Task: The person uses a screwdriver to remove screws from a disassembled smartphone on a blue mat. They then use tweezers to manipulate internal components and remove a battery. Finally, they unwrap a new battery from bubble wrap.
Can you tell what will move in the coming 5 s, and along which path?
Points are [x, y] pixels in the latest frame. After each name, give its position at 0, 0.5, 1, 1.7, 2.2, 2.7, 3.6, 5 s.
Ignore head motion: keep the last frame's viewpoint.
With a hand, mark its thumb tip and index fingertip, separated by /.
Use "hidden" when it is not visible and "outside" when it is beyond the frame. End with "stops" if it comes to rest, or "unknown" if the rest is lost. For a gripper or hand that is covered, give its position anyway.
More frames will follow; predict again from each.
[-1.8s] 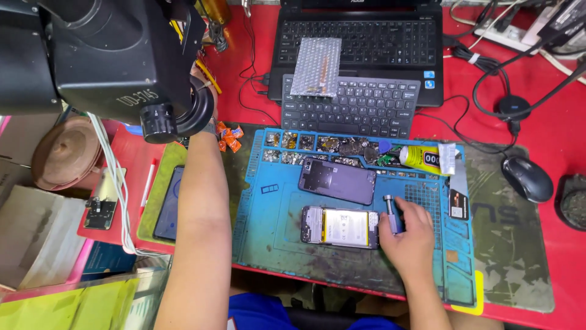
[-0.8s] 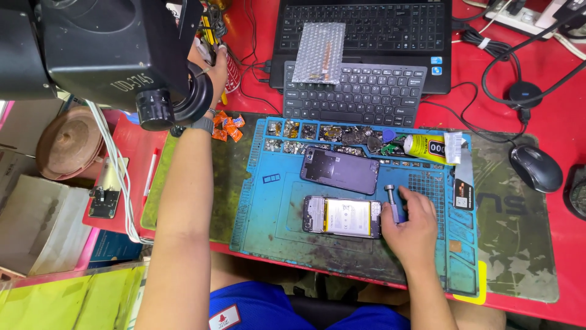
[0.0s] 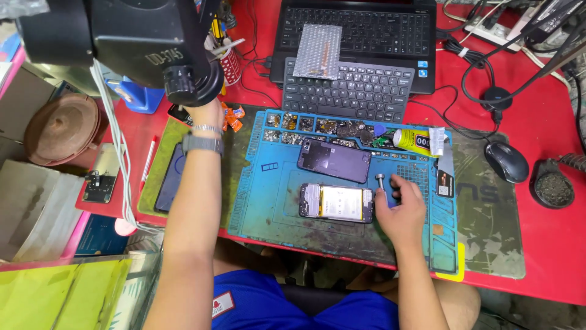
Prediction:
metal tweezers: [229, 46] [338, 233] [339, 211] [336, 216] stops
small metal motherboard cover plate: [310, 200] [310, 200] [310, 200] [310, 200] [310, 200] [314, 204] [312, 202] [319, 157]
left hand: [189, 75]/[193, 71] [306, 236]/[308, 237] [305, 224]/[307, 184] [305, 222]/[308, 188] [308, 221]/[312, 190] [309, 223]/[319, 187] [307, 230]/[316, 187] [308, 155]/[313, 152]
right hand: [381, 191]/[393, 177] [336, 236]/[331, 227] [349, 218]/[345, 215] [346, 222]/[343, 221] stops

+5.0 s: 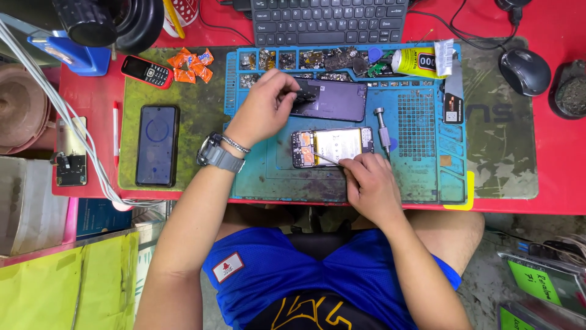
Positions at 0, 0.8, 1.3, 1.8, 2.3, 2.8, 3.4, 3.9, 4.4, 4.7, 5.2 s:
small metal motherboard cover plate: [305, 94] [303, 114] [306, 109] stops
left hand: [292, 95]/[296, 90] [291, 123]/[287, 124] [297, 122]/[292, 121] [299, 122]/[293, 122] [298, 119]/[293, 120] [298, 120]/[295, 120] [294, 117]/[289, 118] [291, 115]/[287, 117] [291, 115]/[286, 116] [293, 119]/[290, 120] [293, 117]/[294, 120]

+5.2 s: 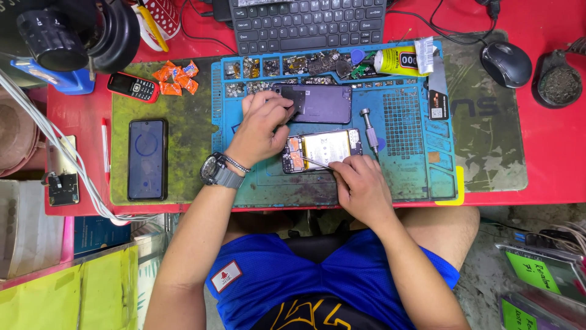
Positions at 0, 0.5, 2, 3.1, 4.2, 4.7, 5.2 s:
metal tweezers: [320, 164] [320, 164] [327, 162] [329, 133] [330, 133] [329, 132] [323, 132]
small metal motherboard cover plate: [290, 112] [272, 93] [284, 108] [287, 115] stops
left hand: [281, 123]/[282, 125] [270, 99]/[256, 92] [292, 107]/[292, 104] [300, 118]/[294, 109] [305, 118]/[298, 109] [305, 118]/[298, 108] [301, 117]/[293, 108]
right hand: [337, 171]/[332, 166] [336, 171]/[331, 167] [340, 169]/[333, 164] [342, 143]/[336, 139] [343, 145]/[339, 141] [344, 146]/[338, 142] [336, 145]/[330, 143]

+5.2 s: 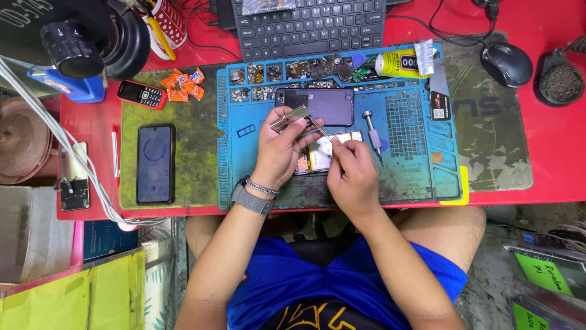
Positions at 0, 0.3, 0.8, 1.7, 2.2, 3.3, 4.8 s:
metal tweezers: [325, 135] [320, 134] [323, 133] [324, 133] [318, 135] [352, 137] [273, 44]
small metal motherboard cover plate: [289, 118] [287, 119] [288, 121] [292, 122] [290, 120] [258, 126] [261, 139]
left hand: [303, 120]/[295, 112] [301, 122]/[295, 111] [303, 121]/[297, 109] [306, 121]/[299, 111] [306, 119]/[296, 113] [265, 124]/[258, 118] [267, 147]/[263, 141]
right hand: [337, 147]/[332, 146] [332, 148]/[328, 143] [333, 147]/[333, 138] [333, 146]/[331, 139] [324, 146]/[320, 140] [354, 151]/[356, 141] [271, 41]/[273, 45]

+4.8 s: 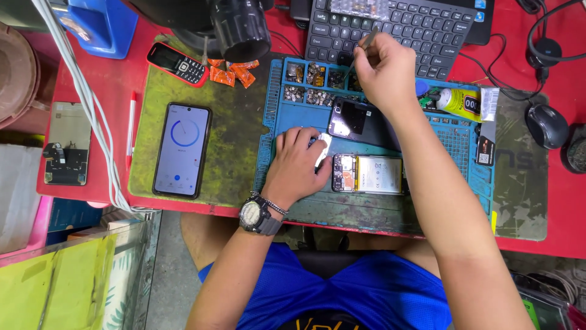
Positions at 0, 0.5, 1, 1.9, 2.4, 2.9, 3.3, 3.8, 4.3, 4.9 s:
metal tweezers: [361, 53] [357, 41] [382, 66] [481, 163] [467, 159] [467, 159] [468, 159] [471, 161] [424, 147] [372, 132]
small metal motherboard cover plate: [321, 149] [322, 149] [323, 149] [316, 145] [337, 125] [346, 119] [344, 122] [342, 121] [343, 119] [344, 116]
left hand: [327, 160]/[322, 152] [326, 160]/[321, 151] [328, 160]/[323, 149] [323, 159]/[313, 132] [338, 118]/[333, 107] [347, 138]/[358, 101] [339, 145]/[353, 106] [340, 127]/[332, 114] [338, 122]/[331, 132] [339, 122]/[331, 127]
right hand: [360, 50]/[361, 54] [353, 48]/[357, 55] [381, 61]/[387, 77] [486, 162]/[488, 156] [470, 158]/[473, 152] [468, 158]/[471, 152] [468, 158]/[470, 153] [473, 157]/[473, 156] [438, 152]/[432, 146] [370, 138]/[369, 119]

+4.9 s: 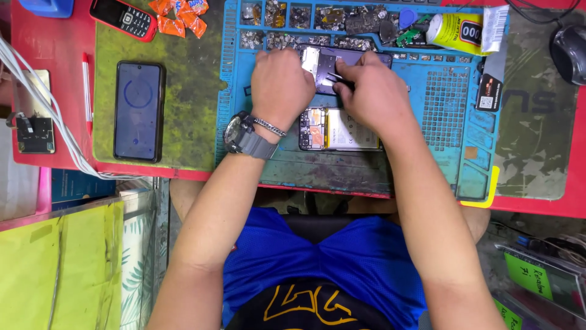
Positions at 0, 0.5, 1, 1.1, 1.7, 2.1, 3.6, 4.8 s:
metal tweezers: [341, 80] [338, 81] [395, 134] [397, 135] [395, 136] stops
left hand: [303, 71]/[294, 77] [306, 80]/[306, 74] [296, 130]/[302, 123] [300, 131]/[305, 124] [297, 135]/[300, 122] [303, 130]/[309, 125] [288, 138]/[305, 126] [297, 146]/[301, 141]
right hand: [337, 87]/[338, 64] [341, 88]/[336, 73] [393, 130]/[396, 115] [398, 134]/[402, 122] [391, 134]/[398, 119] [390, 135]/[398, 120] stops

